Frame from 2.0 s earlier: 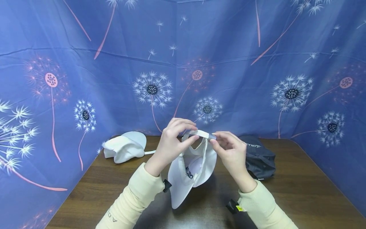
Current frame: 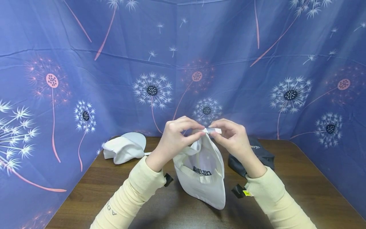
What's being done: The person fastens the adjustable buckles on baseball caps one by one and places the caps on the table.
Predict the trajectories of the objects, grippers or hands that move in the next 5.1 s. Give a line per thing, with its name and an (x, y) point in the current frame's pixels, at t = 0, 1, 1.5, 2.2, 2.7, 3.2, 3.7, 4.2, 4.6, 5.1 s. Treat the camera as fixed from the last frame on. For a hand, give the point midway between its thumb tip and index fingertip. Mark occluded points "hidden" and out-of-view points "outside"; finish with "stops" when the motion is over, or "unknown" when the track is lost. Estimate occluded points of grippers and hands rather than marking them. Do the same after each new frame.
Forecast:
white baseball cap: (201, 169) (201, 169) (203, 170) (206, 173) (204, 172) (197, 169) (192, 164) stops
right hand: (214, 132) (218, 134) (217, 135) (217, 137) (221, 136) (225, 133) (227, 131) (231, 133) (230, 128) (218, 135)

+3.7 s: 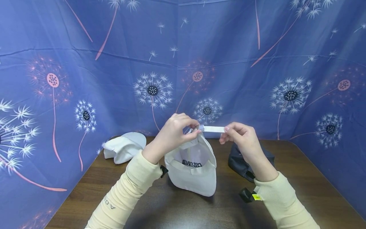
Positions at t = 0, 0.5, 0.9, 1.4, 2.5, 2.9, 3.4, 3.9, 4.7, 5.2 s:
white baseball cap: (192, 163) (194, 165) (194, 165) (194, 166) (193, 175) (193, 179) (194, 182) stops
left hand: (202, 129) (201, 134) (202, 134) (202, 134) (207, 141) (208, 146) (210, 149) (210, 151) stops
right hand: (228, 131) (231, 133) (231, 128) (219, 135) (208, 141) (210, 144) (212, 147) (214, 149) (216, 153) (216, 154)

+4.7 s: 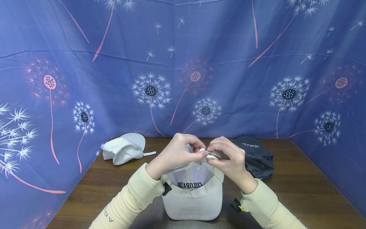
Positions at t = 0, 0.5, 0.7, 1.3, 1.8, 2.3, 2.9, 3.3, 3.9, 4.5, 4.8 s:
white baseball cap: (192, 184) (192, 185) (191, 185) (194, 185) (195, 185) (196, 185) (194, 167) (188, 152) (190, 149) (196, 155) (199, 157)
left hand: (209, 153) (207, 152) (206, 152) (189, 145) (179, 158) (179, 169) (177, 154) (176, 140) (179, 132) (184, 133) (188, 134)

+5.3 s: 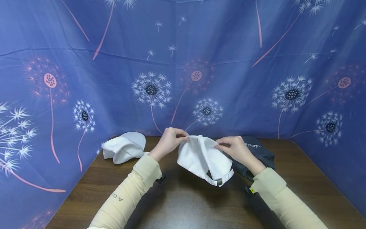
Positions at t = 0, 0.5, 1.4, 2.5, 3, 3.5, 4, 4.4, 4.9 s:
left hand: (193, 139) (193, 144) (197, 150) (191, 148) (175, 148) (156, 149) (134, 148) (122, 149) (118, 149)
right hand: (219, 147) (219, 150) (223, 154) (221, 155) (208, 155) (194, 157) (179, 164) (174, 170) (171, 174)

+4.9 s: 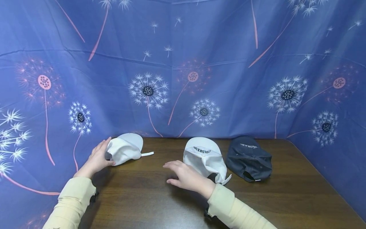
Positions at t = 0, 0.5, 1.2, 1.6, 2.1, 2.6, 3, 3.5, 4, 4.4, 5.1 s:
white baseball cap: (123, 149) (124, 148) (125, 148) (126, 149) (131, 149) (138, 152) (147, 154) (157, 161) (171, 163) (183, 165) (192, 166)
left hand: (114, 151) (111, 150) (113, 147) (114, 143) (121, 139) (131, 138) (140, 139) (150, 143) (163, 148) (175, 149) (186, 149)

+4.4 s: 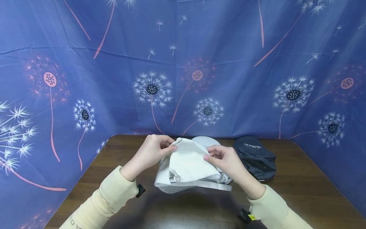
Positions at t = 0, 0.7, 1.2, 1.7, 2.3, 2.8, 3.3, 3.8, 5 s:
white baseball cap: (189, 165) (197, 165) (199, 165) (199, 165) (200, 166) (199, 165) (197, 165) stops
left hand: (179, 148) (190, 148) (188, 147) (190, 157) (192, 163) (194, 158) (197, 153) stops
right hand: (206, 156) (216, 156) (217, 155) (217, 154) (217, 154) (220, 152) (219, 157) (203, 173) (212, 166)

